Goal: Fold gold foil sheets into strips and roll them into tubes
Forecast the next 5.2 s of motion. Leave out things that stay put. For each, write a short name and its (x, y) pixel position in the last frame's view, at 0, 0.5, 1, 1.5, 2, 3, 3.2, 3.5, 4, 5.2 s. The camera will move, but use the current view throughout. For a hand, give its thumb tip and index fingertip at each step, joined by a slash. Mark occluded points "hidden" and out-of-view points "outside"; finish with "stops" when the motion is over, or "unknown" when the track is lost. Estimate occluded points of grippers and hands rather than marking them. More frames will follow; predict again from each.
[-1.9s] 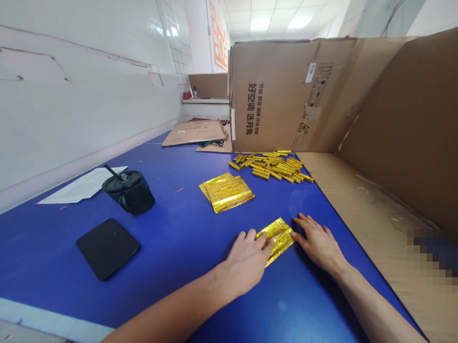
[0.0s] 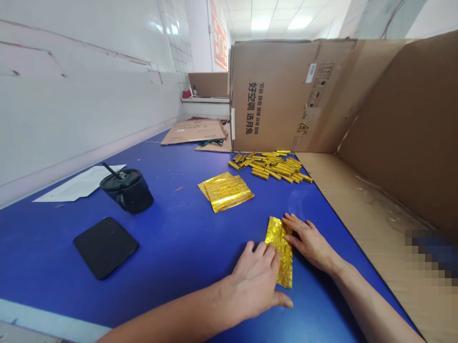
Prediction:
left hand: (298, 306)/(280, 256) (305, 311)/(284, 255) (302, 308)/(279, 253) (301, 310)/(282, 254) (297, 310)/(286, 257) (296, 309)/(283, 246) (301, 310)/(280, 251) (301, 310)/(278, 254) (289, 307)/(279, 253) (287, 328)/(274, 285)
right hand: (288, 235)/(280, 220) (288, 235)/(286, 220) (288, 235)/(285, 223) (287, 235)/(286, 222) (289, 230)/(288, 221) (290, 232)/(292, 244) (289, 232)/(293, 246) (291, 233)/(297, 243) (278, 247)/(269, 227) unknown

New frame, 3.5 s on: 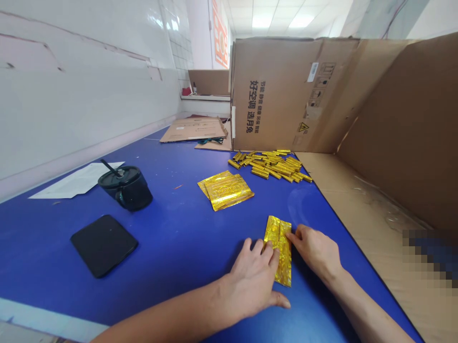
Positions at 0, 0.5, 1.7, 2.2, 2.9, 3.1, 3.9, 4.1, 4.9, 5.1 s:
left hand: (300, 308)/(278, 253) (288, 305)/(278, 252) (286, 326)/(273, 284) (285, 330)/(279, 271) (282, 333)/(279, 272) (281, 334)/(280, 271) (281, 338)/(277, 278) (281, 338)/(279, 270) (298, 339)/(282, 270) (294, 335)/(282, 270)
right hand: (290, 232)/(296, 242) (278, 246)/(269, 226) unknown

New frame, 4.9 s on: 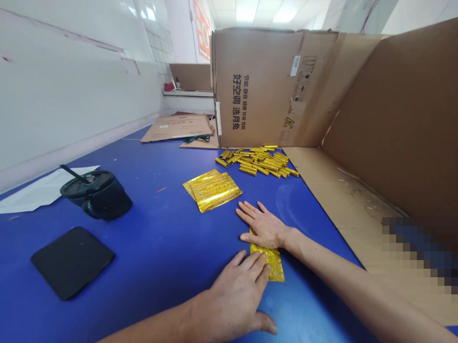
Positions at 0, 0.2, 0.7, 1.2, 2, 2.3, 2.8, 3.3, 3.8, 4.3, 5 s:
left hand: (286, 338)/(271, 267) (283, 334)/(271, 268) (279, 337)/(277, 268) (282, 329)/(274, 274) (269, 308)/(270, 275) (266, 308)/(269, 275) (270, 316)/(276, 267) (270, 319)/(274, 273) (271, 317)/(274, 274) (270, 319)/(273, 275) (274, 310)/(267, 273)
right hand: (242, 239)/(236, 212) (241, 234)/(239, 208) (244, 256)/(238, 227) (267, 213)/(259, 209) (276, 271)/(259, 252) (277, 272)/(260, 251) (279, 272)/(260, 248) (272, 241)/(261, 225) (261, 248)/(251, 228) (288, 254)/(278, 254) (277, 260)/(266, 268)

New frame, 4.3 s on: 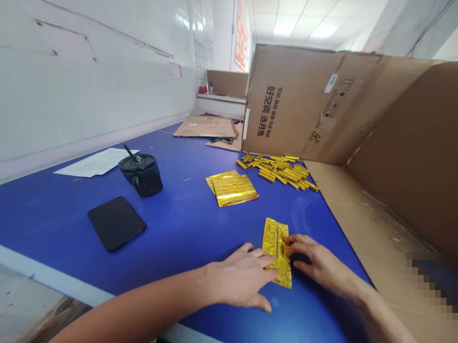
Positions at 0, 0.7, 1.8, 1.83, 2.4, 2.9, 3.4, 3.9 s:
folded gold foil sheet: (276, 252) (273, 247) (274, 241) stops
left hand: (275, 315)/(282, 277) (279, 308)/(276, 274) (262, 256)/(275, 254) (262, 256)/(276, 253) (261, 251)/(263, 254) (261, 246)/(264, 247) (263, 249)/(269, 240) (259, 250)/(267, 244)
right hand: (299, 261)/(289, 260) (287, 264)/(275, 270) (285, 258)/(287, 267) (285, 258)/(286, 267) (287, 253)/(286, 259) (288, 256)/(288, 261) (288, 256)/(281, 250) (287, 255)/(282, 252)

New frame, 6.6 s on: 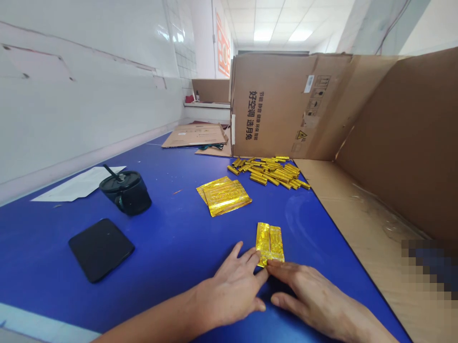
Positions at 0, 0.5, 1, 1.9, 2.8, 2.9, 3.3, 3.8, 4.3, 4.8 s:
folded gold foil sheet: (270, 246) (264, 244) (262, 244) (261, 244) (257, 251) stops
left hand: (269, 310)/(271, 271) (269, 310)/(263, 273) (266, 300)/(272, 264) (263, 313)/(273, 267) (280, 328)/(277, 277) (278, 327)/(276, 277) (277, 329)/(278, 278) (281, 324)/(278, 279) outside/(284, 277) outside/(286, 277)
right hand: (276, 296)/(266, 278) (280, 285)/(269, 275) (279, 283)/(270, 270) (276, 297)/(267, 260) (277, 264)/(271, 247) (277, 264)/(272, 244) (275, 245)/(276, 228) (277, 244)/(274, 230) (277, 243)/(277, 227) (271, 251)/(275, 225)

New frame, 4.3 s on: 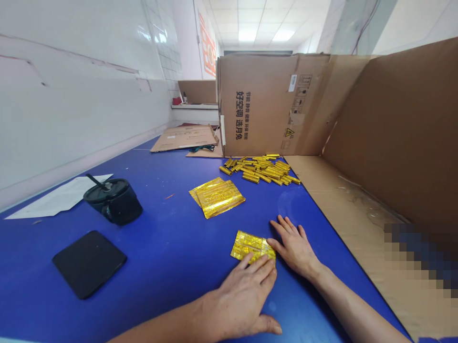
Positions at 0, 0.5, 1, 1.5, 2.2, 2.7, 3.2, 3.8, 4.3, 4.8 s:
folded gold foil sheet: (253, 250) (254, 251) (253, 245) (259, 238) (260, 235) (260, 235) (263, 258) (257, 254) (252, 250) (258, 264)
left hand: (288, 337)/(280, 270) (294, 339)/(281, 270) (281, 303)/(273, 274) (269, 291)/(267, 261) (262, 280)/(257, 255) (259, 275)/(251, 258) outside/(291, 295) (295, 329)/(285, 270) (281, 291)/(276, 253) (269, 274)/(260, 253)
right hand: (272, 239)/(272, 223) (266, 247)/(269, 222) (272, 237)/(274, 220) (268, 248)/(270, 221) (271, 238)/(276, 218) (269, 243)/(273, 222) (273, 236)/(280, 215) (272, 235)/(280, 216) (272, 241)/(273, 219) (273, 244)/(276, 219)

